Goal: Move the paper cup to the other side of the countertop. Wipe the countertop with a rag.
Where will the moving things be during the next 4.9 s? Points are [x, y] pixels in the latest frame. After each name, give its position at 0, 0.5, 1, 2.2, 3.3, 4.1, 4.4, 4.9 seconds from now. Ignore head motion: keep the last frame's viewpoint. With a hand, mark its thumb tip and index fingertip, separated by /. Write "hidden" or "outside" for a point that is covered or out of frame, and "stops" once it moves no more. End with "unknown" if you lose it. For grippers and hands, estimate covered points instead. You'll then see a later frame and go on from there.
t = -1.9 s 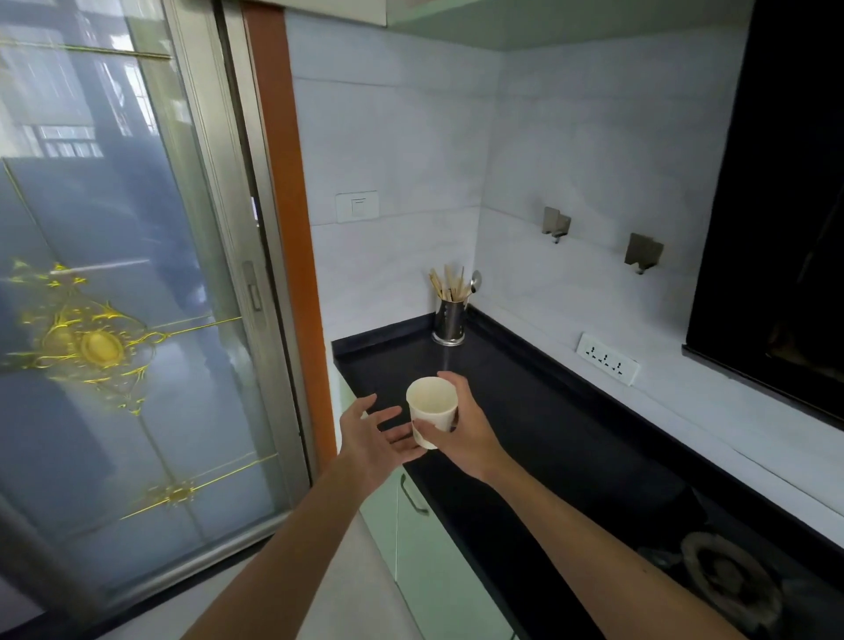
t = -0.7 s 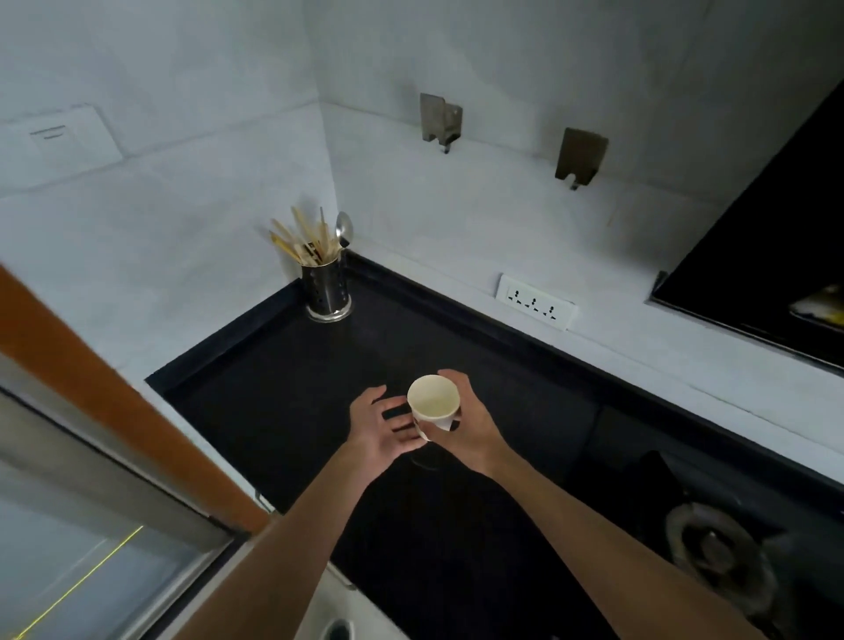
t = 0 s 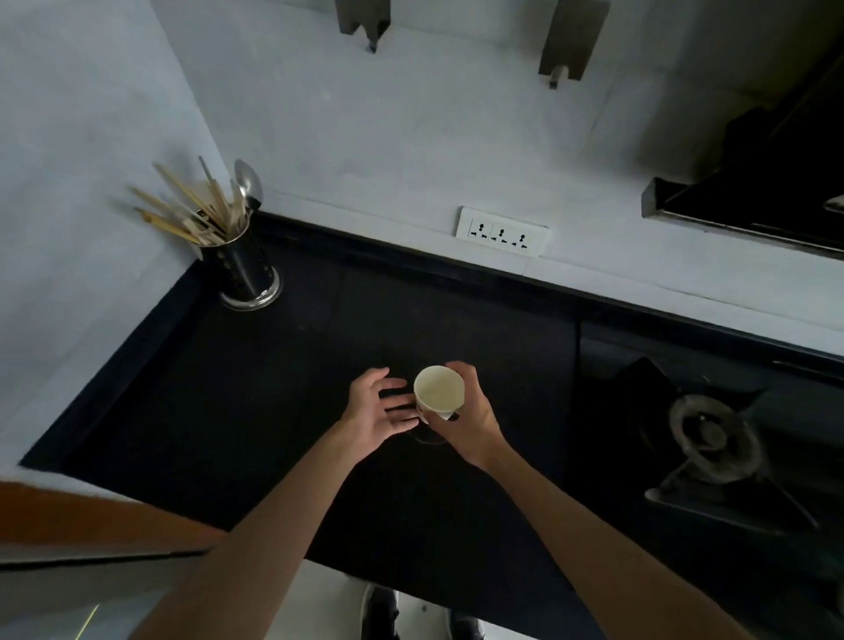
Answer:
white paper cup: [439, 392] [429, 386] [424, 387] [493, 494] hidden hidden hidden hidden
left hand: [391, 373]/[409, 387] [395, 372]/[411, 386] [408, 362]/[405, 370] outside outside outside outside unknown
right hand: [421, 412]/[445, 369] [419, 410]/[445, 372] [422, 421]/[460, 369] outside unknown

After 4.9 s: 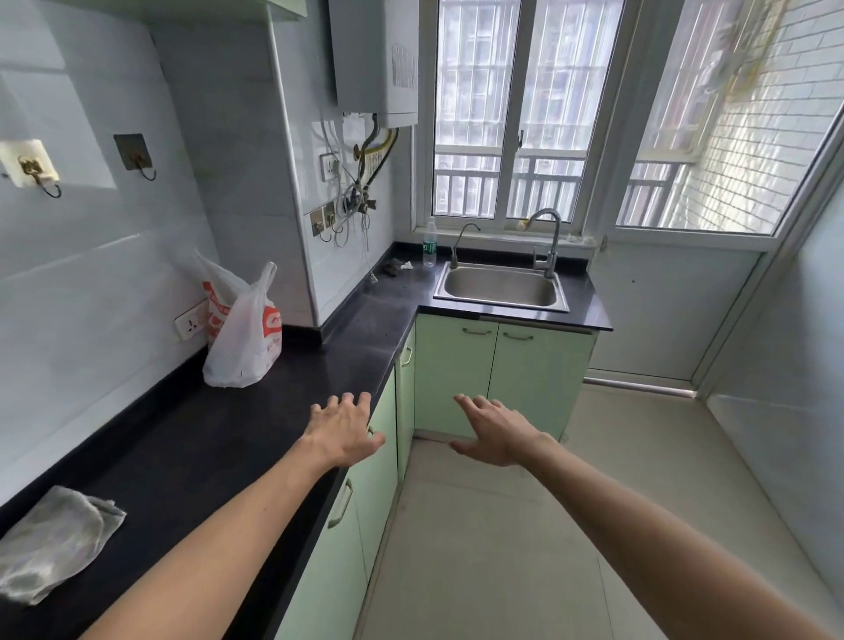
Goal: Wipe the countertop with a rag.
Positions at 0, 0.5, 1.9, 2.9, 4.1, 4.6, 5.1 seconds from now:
folded gray rag: [53, 541] [53, 541] [53, 541] [53, 541] [216, 423] [155, 473] [203, 487]
left hand: [381, 430]/[363, 398] [387, 394]/[369, 370] [218, 377]/[182, 378] [224, 544]/[170, 555] [219, 551]/[171, 562] stops
right hand: [451, 441]/[458, 390] [451, 408]/[454, 368] [250, 360]/[232, 341] [175, 500]/[139, 489] [210, 448]/[184, 436] [146, 506]/[116, 494] [149, 516]/[119, 507]

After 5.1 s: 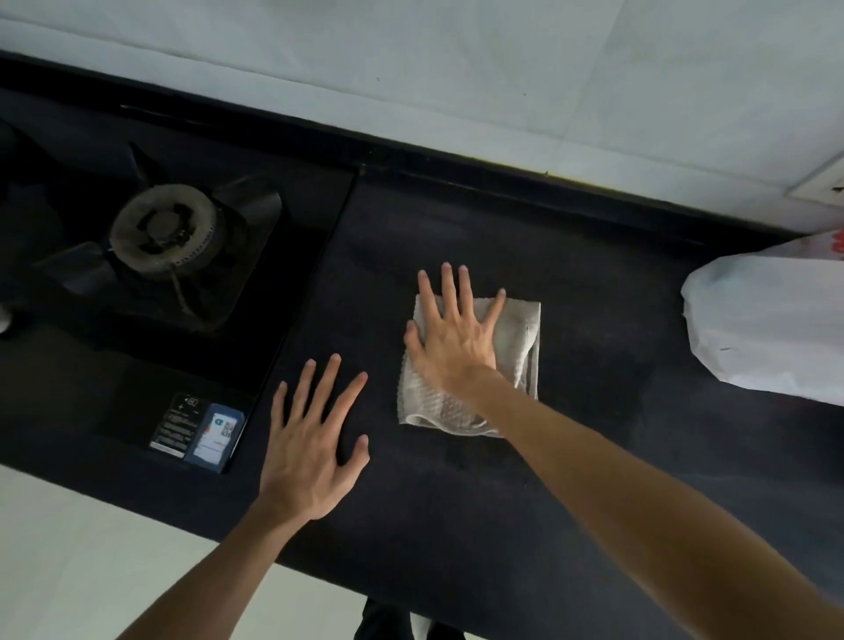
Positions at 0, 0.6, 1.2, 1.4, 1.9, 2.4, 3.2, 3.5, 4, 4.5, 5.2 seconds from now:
folded gray rag: [471, 364] [462, 373] [544, 356] [562, 362] [587, 335] [609, 370] [443, 393] [574, 484] [459, 298] [403, 251] [460, 296]
right hand: [414, 319]/[430, 272] [411, 333]/[430, 284] [500, 320]/[513, 275] [522, 332]/[536, 290] [553, 306]/[575, 267] [570, 338]/[596, 296] [396, 387]/[406, 328] [516, 471]/[532, 408] [411, 289]/[430, 242] [358, 244]/[373, 203] [417, 285]/[427, 240]

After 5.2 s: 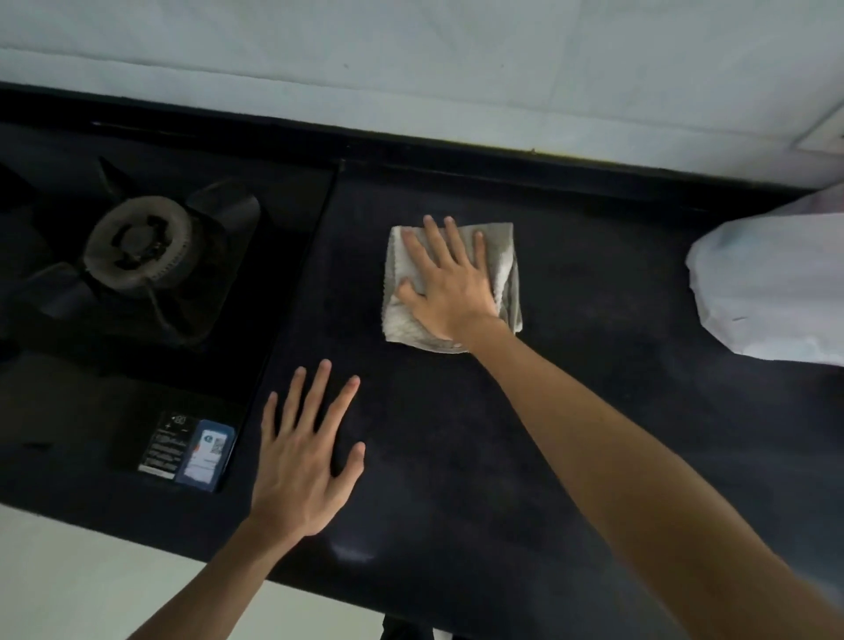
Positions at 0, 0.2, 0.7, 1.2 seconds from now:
folded gray rag: [451, 286] [598, 302] [510, 303] [542, 367]
right hand: [405, 278]/[412, 231] [549, 281]/[568, 233] [463, 298]/[468, 250] [483, 357]/[502, 297]

